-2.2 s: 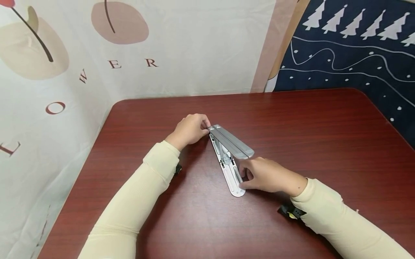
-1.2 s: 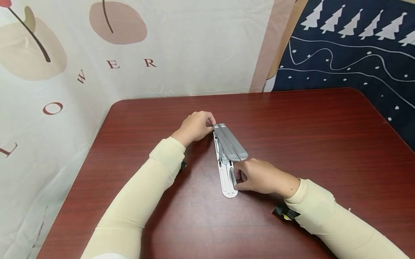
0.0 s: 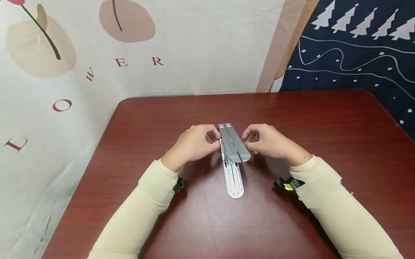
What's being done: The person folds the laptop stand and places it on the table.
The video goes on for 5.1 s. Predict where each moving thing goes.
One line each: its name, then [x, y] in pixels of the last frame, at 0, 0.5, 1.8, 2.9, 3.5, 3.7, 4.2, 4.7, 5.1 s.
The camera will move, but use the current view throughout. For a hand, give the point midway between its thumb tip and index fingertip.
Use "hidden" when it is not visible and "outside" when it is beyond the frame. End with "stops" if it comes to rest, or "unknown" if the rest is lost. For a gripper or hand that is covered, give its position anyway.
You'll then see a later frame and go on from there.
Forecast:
left hand: [213, 141] [217, 146] [217, 148] [216, 148] [217, 149] [217, 149] [219, 147] stops
right hand: [240, 143] [234, 144] [231, 144] stops

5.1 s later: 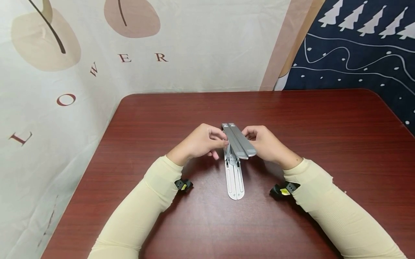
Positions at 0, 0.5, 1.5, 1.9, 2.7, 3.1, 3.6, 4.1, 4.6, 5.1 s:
silver folding laptop stand: [236, 153] [235, 155] [234, 157] [234, 157] [235, 158] [235, 159] [235, 159] [235, 160] [234, 163] [234, 164]

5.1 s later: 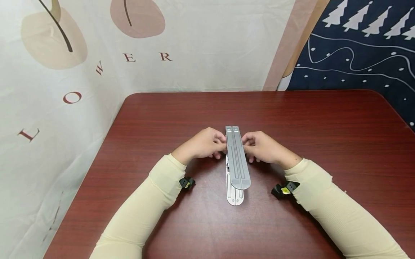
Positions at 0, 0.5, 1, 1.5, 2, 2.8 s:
left hand: [222, 147] [222, 148] [221, 151] [220, 152] [218, 153] [218, 156]
right hand: [237, 149] [235, 150] [235, 151] [235, 152] [236, 154] [236, 157]

